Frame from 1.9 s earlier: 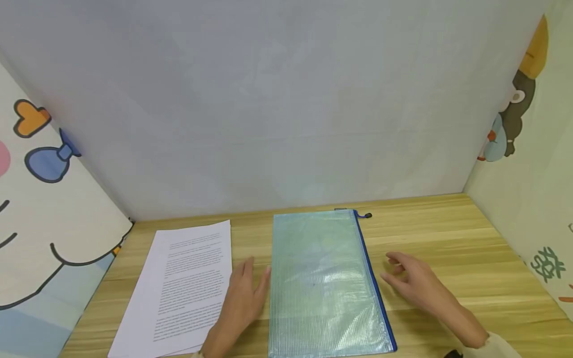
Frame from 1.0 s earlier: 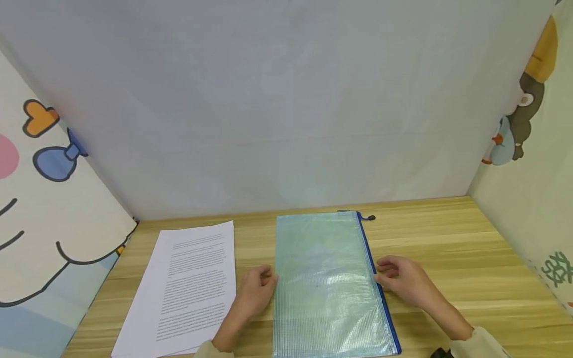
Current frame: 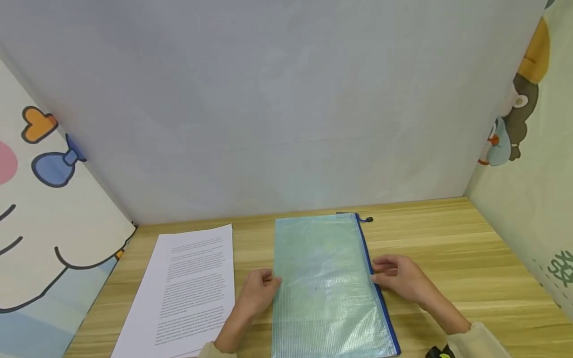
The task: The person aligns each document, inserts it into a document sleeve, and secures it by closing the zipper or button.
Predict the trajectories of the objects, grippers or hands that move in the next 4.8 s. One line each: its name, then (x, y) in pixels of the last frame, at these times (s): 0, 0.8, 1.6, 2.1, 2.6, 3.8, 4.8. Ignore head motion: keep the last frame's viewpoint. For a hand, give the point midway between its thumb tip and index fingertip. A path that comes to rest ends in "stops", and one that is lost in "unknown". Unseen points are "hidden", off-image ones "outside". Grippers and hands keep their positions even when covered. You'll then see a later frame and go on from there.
translucent green zipper sleeve: (329, 282) (331, 280) (330, 285) (329, 290) (330, 297) stops
left hand: (274, 268) (272, 268) (274, 273) (274, 279) (274, 286) (276, 293) (277, 293)
right hand: (364, 265) (365, 271) (367, 276) (371, 281) (374, 288) (367, 263) (360, 237)

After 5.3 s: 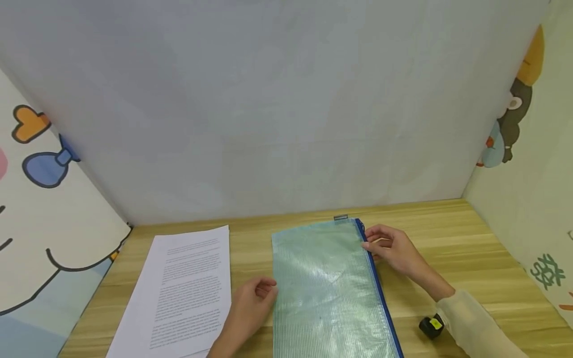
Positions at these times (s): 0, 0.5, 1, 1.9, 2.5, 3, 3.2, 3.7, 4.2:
left hand: (274, 281) (289, 266) (299, 253) (320, 225) (331, 228) stops
right hand: (356, 238) (354, 240) (351, 242) (346, 242) (343, 242) (342, 241) (342, 242) (342, 239) (340, 233)

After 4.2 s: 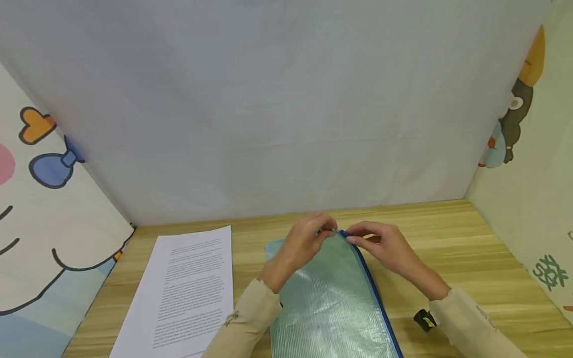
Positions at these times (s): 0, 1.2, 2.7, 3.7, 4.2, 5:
left hand: (328, 228) (327, 228) (322, 228) (312, 222) (306, 220) (297, 218)
right hand: (342, 233) (345, 234) (348, 242) (358, 259) (363, 269) (374, 283)

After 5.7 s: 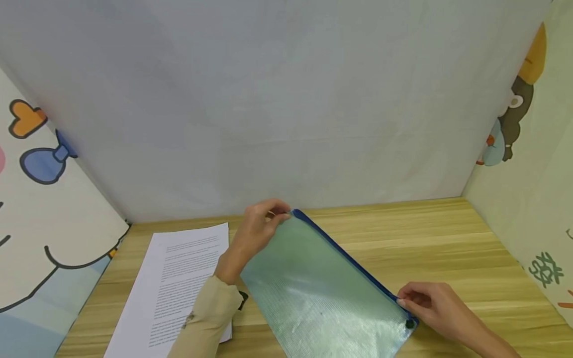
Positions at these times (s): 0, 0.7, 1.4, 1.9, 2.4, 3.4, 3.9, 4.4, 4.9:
translucent green zipper sleeve: (317, 298) (316, 296) (319, 296) (320, 299) (322, 299) (329, 302) (332, 302) (338, 299) (340, 292)
left hand: (287, 212) (282, 210) (282, 211) (287, 216) (292, 221) (303, 226) (308, 225) (300, 221) (285, 230)
right hand: (387, 295) (406, 307) (412, 312) (403, 298) (391, 281) (358, 256) (355, 257) (365, 259) (375, 258)

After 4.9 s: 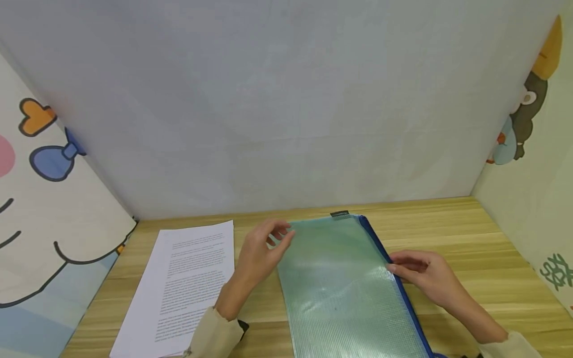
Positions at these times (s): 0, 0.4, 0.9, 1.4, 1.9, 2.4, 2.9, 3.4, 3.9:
translucent green zipper sleeve: (345, 291) (344, 287) (343, 284) (335, 282) (328, 285) (325, 288) (327, 291) stops
left hand: (289, 229) (271, 239) (281, 268) (275, 263) (273, 262) (271, 265) (273, 269) (272, 268) (262, 263)
right hand: (380, 257) (384, 259) (386, 257) (378, 262) (370, 268) (365, 270) (365, 274) (365, 270) (354, 258)

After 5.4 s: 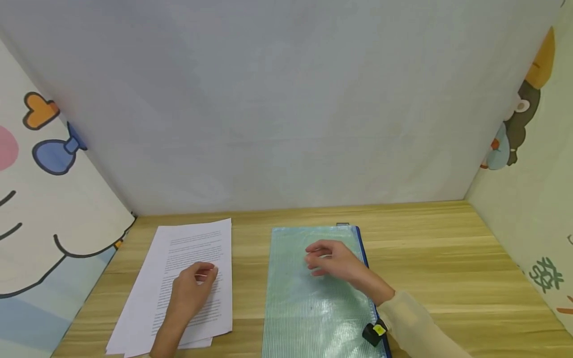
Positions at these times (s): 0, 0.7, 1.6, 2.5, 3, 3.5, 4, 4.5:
left hand: (216, 263) (196, 266) (165, 274) (141, 291) (144, 296) (145, 297) (142, 294) (142, 290)
right hand: (302, 251) (274, 258) (249, 264) (235, 274) (231, 279) (232, 278) (234, 277) (234, 273)

